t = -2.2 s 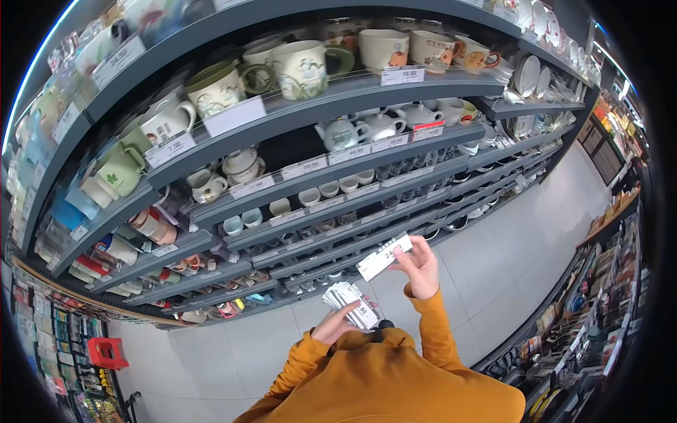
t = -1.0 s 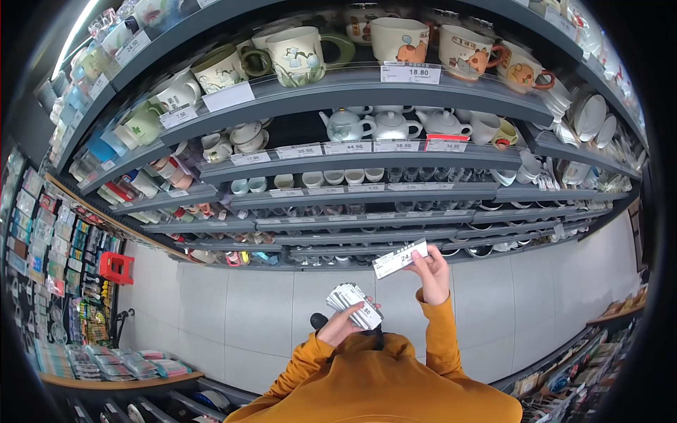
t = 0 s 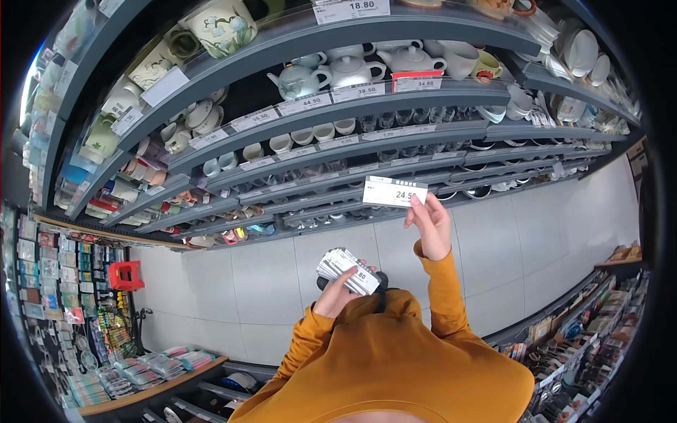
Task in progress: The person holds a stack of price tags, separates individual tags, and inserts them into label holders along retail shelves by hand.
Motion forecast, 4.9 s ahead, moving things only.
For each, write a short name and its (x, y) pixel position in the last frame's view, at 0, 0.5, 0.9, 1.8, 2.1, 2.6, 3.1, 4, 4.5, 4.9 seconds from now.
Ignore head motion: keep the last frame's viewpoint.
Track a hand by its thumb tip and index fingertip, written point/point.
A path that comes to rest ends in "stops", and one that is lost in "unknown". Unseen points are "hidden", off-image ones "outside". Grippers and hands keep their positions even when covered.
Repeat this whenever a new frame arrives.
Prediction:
stack of white price tags: (347, 268) (349, 266) (349, 262) (269, 260) (206, 244) (188, 241) (187, 225) (183, 228) (270, 262) (314, 271)
white 24.50 price tag: (395, 192) (395, 186) (393, 182) (257, 179) (191, 154) (170, 149) (177, 153) stops
white 3.80 price tag: hidden hidden hidden hidden hidden hidden hidden (190, 221) (279, 256) (328, 271)
right hand: (414, 201)/(407, 198) (414, 193)/(408, 190) (410, 189)/(404, 185) (258, 181)/(258, 170) (187, 159)/(186, 150) (161, 149)/(163, 143) (169, 151)/(167, 147) (197, 222)/(202, 215) (295, 256)/(295, 248) (347, 276)/(351, 271)

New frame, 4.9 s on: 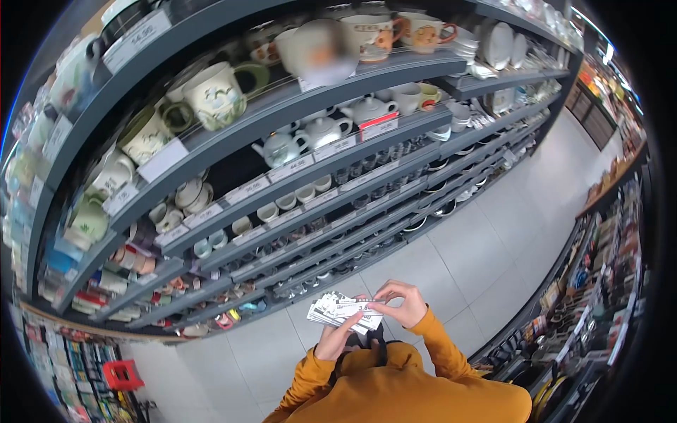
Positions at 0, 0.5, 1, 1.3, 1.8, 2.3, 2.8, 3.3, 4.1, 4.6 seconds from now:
stack of white price tags: (341, 313) (308, 328) (401, 314) (492, 306) (512, 281) (509, 215) (512, 201) (533, 201) (535, 210) (536, 207)
white 3.80 price tag: (354, 308) (319, 320) (414, 309) (500, 303) (515, 273) (520, 205) (510, 153) (507, 67) (485, 69) (491, 70)
white 10.80 price tag: hidden hidden hidden hidden hidden (517, 219) (517, 199) (538, 200) (540, 207) (541, 206)
left hand: (359, 315)/(361, 300) (320, 329)/(324, 319) (417, 320)/(421, 310) (505, 314)/(504, 305) (522, 284)/(518, 279) (520, 215)/(515, 212) (520, 196)/(512, 194) (540, 196)/(531, 194) (541, 204)/(533, 202) (543, 202)/(534, 200)
right hand: (375, 305)/(376, 300) (334, 320)/(338, 316) (435, 315)/(437, 312) (516, 307)/(517, 304) (531, 274)/(530, 272) (534, 207)/(531, 203) (524, 148)/(520, 147) (521, 72)/(516, 69) (498, 67)/(492, 64) (503, 70)/(497, 67)

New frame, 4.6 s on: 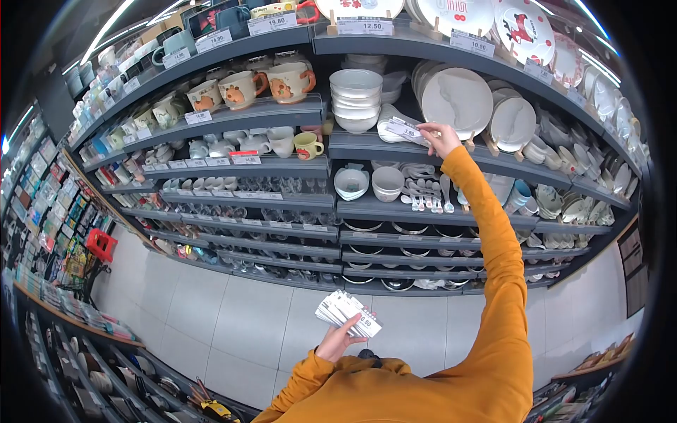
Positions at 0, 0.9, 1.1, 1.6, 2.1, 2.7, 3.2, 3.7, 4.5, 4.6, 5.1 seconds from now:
stack of white price tags: (348, 314) (344, 309) (338, 303) (345, 298) (344, 301) (339, 309) (341, 313) (351, 319) (372, 322) (374, 319) (353, 320)
white 10.80 price tag: (361, 319) (358, 313) (355, 305) (381, 265) (404, 230) (402, 215) (403, 219) (414, 227) (440, 243) (429, 240) (397, 195)
white 3.00 price tag: hidden hidden hidden hidden (355, 306) (350, 314) (353, 318) (363, 324) (383, 327) (385, 324) (365, 323)
left hand: (358, 316)/(365, 308) (354, 311)/(360, 303) (350, 307)/(351, 299) (360, 301)/(365, 294) (355, 306)/(362, 298) (349, 313)/(357, 305) (351, 318)/(358, 310) (362, 324)/(367, 316) (384, 326)/(388, 319) (386, 323)/(390, 316) (366, 323)/(369, 314)
right hand: (423, 133)/(417, 128) (411, 180)/(410, 168) (366, 300)/(367, 294) (394, 272)/(390, 270) (411, 239)/(422, 220) (411, 225)/(417, 205) (411, 232)/(419, 207) (421, 239)/(428, 215) (445, 253)/(450, 236) (435, 247)/(441, 235) (404, 198)/(404, 194)

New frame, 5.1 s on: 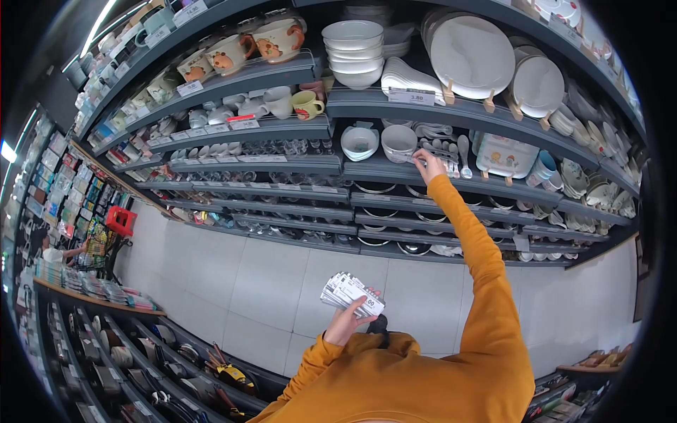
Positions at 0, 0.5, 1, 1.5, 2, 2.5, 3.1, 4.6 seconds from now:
stack of white price tags: (351, 294) (340, 291) (344, 288) (347, 276) (345, 269) (327, 274) (321, 279) (333, 294)
white 10.80 price tag: (407, 157) (399, 164) stops
white 3.00 price tag: (364, 298) (353, 293) (357, 290) (361, 280) (360, 272) (368, 226) (359, 201) (399, 226)
white 15.80 price tag: hidden hidden hidden hidden hidden (339, 282) (334, 286) (345, 301)
left hand: (363, 299)/(369, 289) (352, 294)/(358, 285) (356, 290)/(363, 282) (365, 282)/(366, 275) (359, 275)/(364, 267) (339, 279)/(348, 275) (332, 283)/(342, 279) (345, 297)/(352, 292)
right hand: (415, 160)/(416, 156) (410, 163)/(409, 161) (406, 174)/(402, 158) (375, 288)/(379, 286) (378, 276)/(379, 275) (379, 240)/(381, 234) (376, 215)/(396, 190) (410, 233)/(413, 219)

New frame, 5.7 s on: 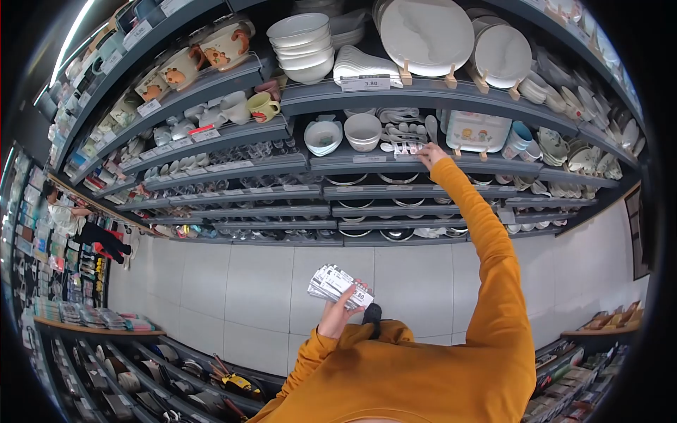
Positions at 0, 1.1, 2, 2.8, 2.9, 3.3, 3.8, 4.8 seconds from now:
stack of white price tags: (340, 288) (338, 273) (351, 279) (363, 278) (364, 279) (364, 280) (367, 285) (371, 282)
white 15.80 price tag: (353, 292) (376, 246) (389, 196) (397, 199) (397, 200) (397, 201) (402, 205) (412, 212)
white printed price tag: hidden (351, 278) (364, 285) (376, 284) (377, 286) stops
left hand: (352, 288)/(358, 281) (356, 278)/(359, 269) (363, 284)/(370, 274) (376, 283)/(383, 273) (376, 283)/(384, 275) (377, 285)/(384, 276) (379, 289)/(386, 281) (381, 285)/(388, 281)
right hand: (421, 157)/(419, 150) (385, 257)/(385, 253) (401, 213)/(396, 202) (416, 214)/(409, 206) (415, 215)/(408, 207) (416, 216)/(409, 208) (421, 222)/(415, 212) (432, 226)/(427, 218)

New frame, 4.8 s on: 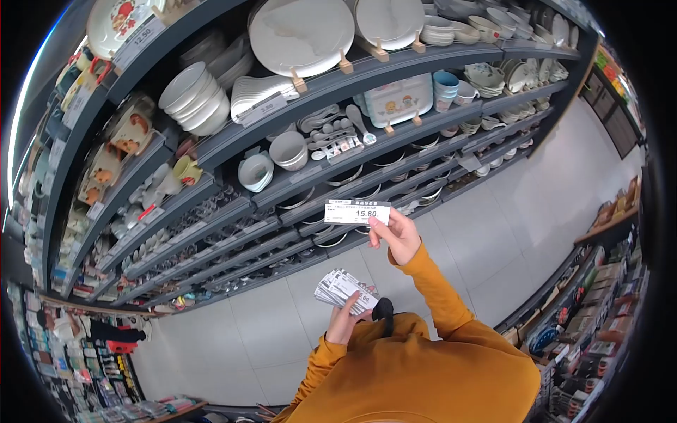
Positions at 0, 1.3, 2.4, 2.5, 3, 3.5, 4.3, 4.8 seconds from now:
stack of white price tags: (346, 293) (297, 230) (349, 226) (355, 228) (367, 232) (356, 233) (281, 326) (296, 333)
white 15.80 price tag: (357, 213) (338, 102) (335, 64) (332, 56) (335, 76) stops
white printed price tag: (359, 296) (308, 234) (362, 225) (367, 227) (381, 229) (373, 227) (296, 315) (276, 282)
left hand: (356, 293)/(363, 285) (304, 231)/(314, 226) (360, 224)/(363, 218) (365, 225)/(369, 219) (380, 228)/(381, 222) (372, 230)/(371, 224) (295, 327)/(296, 320) (306, 337)/(310, 330)
right hand: (373, 223)/(366, 216) (344, 109)/(345, 101) (350, 50)/(344, 49) (351, 44)/(345, 42) (356, 60)/(349, 56) (396, 225)/(400, 221) (312, 316)/(315, 310) (290, 294)/(293, 284)

